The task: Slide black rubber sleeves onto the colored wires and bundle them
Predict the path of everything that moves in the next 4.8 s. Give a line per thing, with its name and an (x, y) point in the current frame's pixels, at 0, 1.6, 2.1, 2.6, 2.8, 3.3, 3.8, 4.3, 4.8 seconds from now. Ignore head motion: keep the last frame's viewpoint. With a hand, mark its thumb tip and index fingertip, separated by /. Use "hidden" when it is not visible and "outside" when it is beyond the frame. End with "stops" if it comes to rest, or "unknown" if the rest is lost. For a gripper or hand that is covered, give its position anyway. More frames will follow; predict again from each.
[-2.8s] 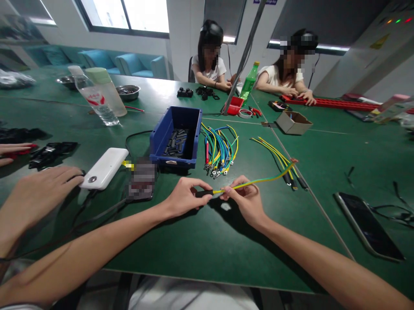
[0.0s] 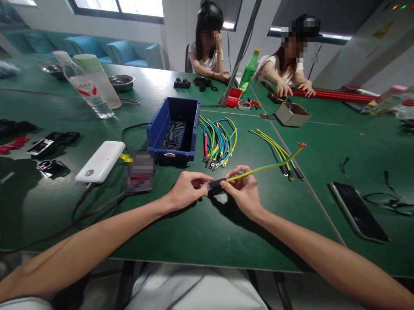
yellow-green wire: (267, 167) (265, 164) (251, 146) (280, 140) (288, 138) (285, 144) (276, 142) hidden hidden
black rubber sleeve: (217, 184) (218, 184) (218, 177) (272, 173) (288, 171) hidden hidden hidden hidden
left hand: (210, 189)/(214, 183) (214, 188)/(216, 184) (210, 181)/(216, 173) (182, 136)/(181, 134) (180, 137)/(180, 135) (183, 135)/(181, 130) (180, 132)/(180, 130) (179, 134)/(180, 131) (180, 136)/(181, 133)
right hand: (222, 183)/(234, 174) (221, 181)/(229, 166) (225, 171)/(231, 153) unknown

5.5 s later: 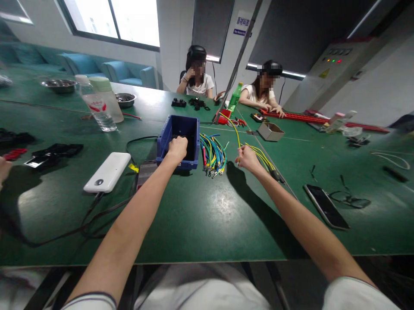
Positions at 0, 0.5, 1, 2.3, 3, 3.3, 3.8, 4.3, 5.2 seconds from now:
yellow-green wire: (236, 133) (245, 151) (273, 173) (253, 162) (256, 161) (258, 162) (256, 161) (255, 161) (250, 161)
black rubber sleeve: hidden hidden (189, 155) (208, 183) (210, 183) stops
left hand: (183, 147)/(184, 145) (188, 142)/(188, 142) (191, 157)/(189, 153) (214, 184)/(214, 182) (214, 185)/(215, 183) stops
right hand: (238, 149)/(237, 152) (229, 170)/(234, 170) (235, 172)/(241, 171) (231, 174)/(235, 174) (230, 176)/(234, 176) stops

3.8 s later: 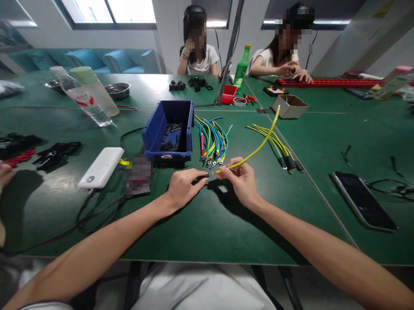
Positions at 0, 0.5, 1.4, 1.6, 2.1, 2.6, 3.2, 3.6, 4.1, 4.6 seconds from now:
yellow-green wire: (259, 148) (259, 147) (252, 147) (258, 148) (260, 148) (255, 150) (258, 151) (258, 156) (261, 156) (249, 153)
black rubber sleeve: (202, 177) (202, 177) (204, 178) (205, 178) (206, 179) (208, 178) (213, 171) (213, 171) (211, 173) (212, 174)
left hand: (207, 180)/(209, 175) (207, 180)/(209, 176) (208, 182)/(210, 177) (211, 180)/(210, 178) (213, 181)/(211, 178) (215, 183)/(213, 178) (210, 179)/(210, 170) stops
right hand: (222, 168)/(228, 168) (221, 169)/(228, 168) (221, 170)/(226, 167) (220, 171)/(225, 168) (217, 174)/(224, 172) (216, 175)/(222, 173) (219, 171)/(223, 169) stops

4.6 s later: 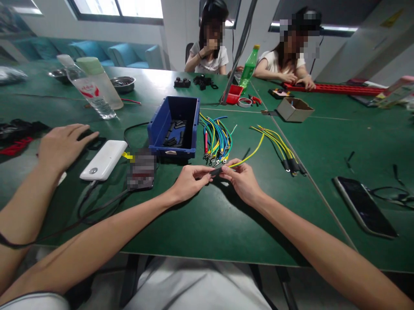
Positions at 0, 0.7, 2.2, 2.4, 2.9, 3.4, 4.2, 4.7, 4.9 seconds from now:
yellow-green wire: (254, 152) (268, 139) (283, 137) (283, 136) (281, 136) hidden hidden hidden hidden
black rubber sleeve: (216, 172) (223, 172) (299, 165) hidden hidden hidden hidden hidden hidden
yellow-green wire: hidden hidden hidden hidden hidden hidden (214, 138) (227, 142) (246, 140)
black rubber sleeve: hidden hidden hidden hidden hidden (213, 185) (207, 176) (203, 168) (201, 169)
left hand: (213, 177)/(218, 170) (214, 181)/(221, 177) (179, 134)/(185, 130) (178, 132)/(182, 130) (176, 122)/(182, 115) (215, 189)/(220, 186) (209, 180)/(208, 181) (205, 172)/(210, 169) (204, 171)/(209, 168)
right hand: (223, 168)/(226, 168) (228, 167)/(236, 152) (297, 156)/(298, 149) (296, 158)/(296, 150) (290, 156)/(292, 152) (243, 153)/(245, 156) (213, 146)/(219, 149) (220, 143)/(223, 149) (230, 158)/(234, 157)

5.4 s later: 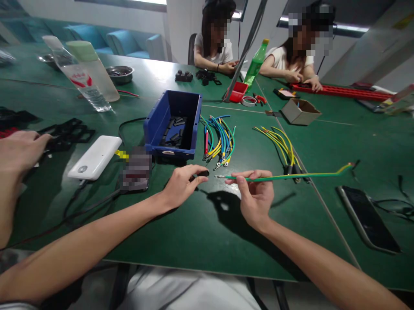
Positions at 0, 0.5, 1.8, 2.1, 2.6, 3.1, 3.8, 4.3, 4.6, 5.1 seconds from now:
yellow-green wire: (288, 177) (290, 181) (260, 173) (257, 172) (256, 171) (261, 171) (258, 171) (254, 167) (253, 161) (267, 133)
black rubber sleeve: (202, 174) (208, 181) (209, 183) (212, 180) (211, 180) (212, 180) (212, 180) (210, 179) (219, 176) (221, 172)
left hand: (208, 179)/(209, 173) (210, 185)/(214, 179) (212, 188)/(216, 179) (207, 186)/(216, 178) (203, 185)/(218, 178) (204, 183)/(217, 177) (205, 184)/(216, 178) (205, 184)/(216, 178) (210, 191)/(220, 185) (206, 161)/(208, 159)
right hand: (239, 177)/(252, 179) (236, 181)/(249, 183) (223, 181)/(235, 180) (226, 178)/(237, 176) (225, 177)/(236, 175) (225, 178)/(235, 175) (224, 178)/(234, 176) (225, 176)/(233, 172) (226, 173)/(230, 163) (232, 170)/(241, 148)

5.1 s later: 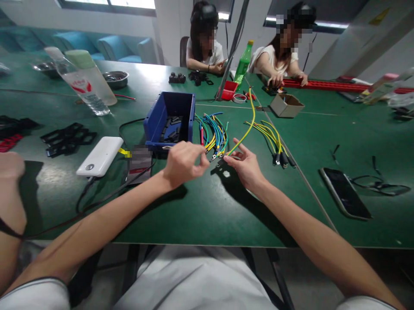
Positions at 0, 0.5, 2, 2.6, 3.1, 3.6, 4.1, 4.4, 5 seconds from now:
yellow-green wire: (252, 123) (281, 112) hidden hidden hidden hidden hidden hidden hidden
black rubber sleeve: (215, 161) (258, 151) hidden hidden hidden hidden hidden hidden hidden
green wire with yellow collar: hidden hidden hidden (220, 136) (221, 135) (274, 151) (267, 149) (260, 150) (254, 151)
black rubber sleeve: hidden hidden hidden (177, 120) (196, 167) (198, 167) (201, 170) stops
left hand: (201, 150)/(203, 149) (180, 136)/(178, 133) (176, 132)/(179, 131) (179, 124)/(182, 121) (201, 170)/(203, 169) (201, 170)/(204, 165) (204, 173)/(208, 170) (205, 174)/(209, 170) (206, 176)/(209, 172)
right hand: (224, 157)/(232, 139) (261, 147)/(264, 130) (221, 131)/(223, 142) (215, 144)/(223, 152) (213, 137)/(221, 139) (220, 160)/(225, 162) (216, 166)/(225, 168) (215, 168)/(222, 169) (212, 171)/(219, 171)

